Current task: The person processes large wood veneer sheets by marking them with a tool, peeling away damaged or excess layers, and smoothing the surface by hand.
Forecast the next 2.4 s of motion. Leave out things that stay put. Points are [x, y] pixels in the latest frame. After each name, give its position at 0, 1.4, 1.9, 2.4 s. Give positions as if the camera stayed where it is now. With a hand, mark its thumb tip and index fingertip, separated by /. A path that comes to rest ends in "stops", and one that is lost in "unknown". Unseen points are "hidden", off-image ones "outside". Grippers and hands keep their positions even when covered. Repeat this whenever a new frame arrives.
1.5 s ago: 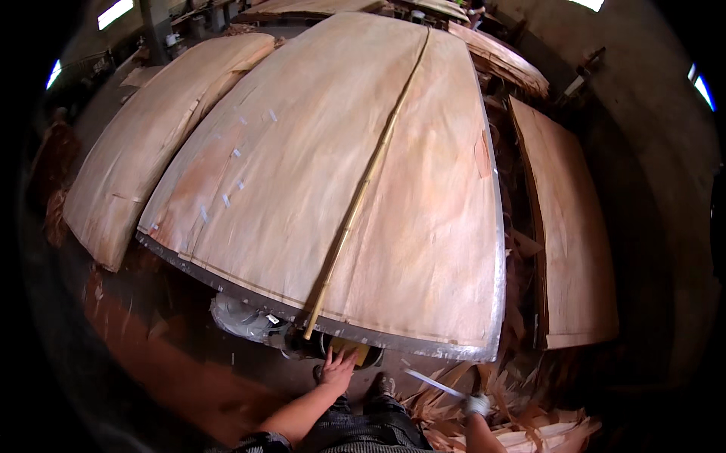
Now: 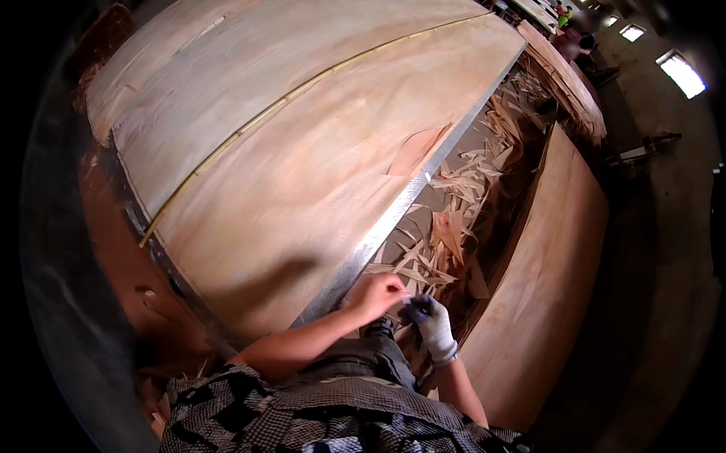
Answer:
white tape strip: [407, 299] [388, 179] [388, 184] [401, 178]
left hand: [407, 296]/[403, 295] [386, 188]/[387, 173] [393, 203]/[400, 189] [393, 178]/[396, 166]
right hand: [413, 307]/[413, 302] [390, 185]/[396, 185] [407, 205]/[408, 199] [444, 185]/[442, 177]

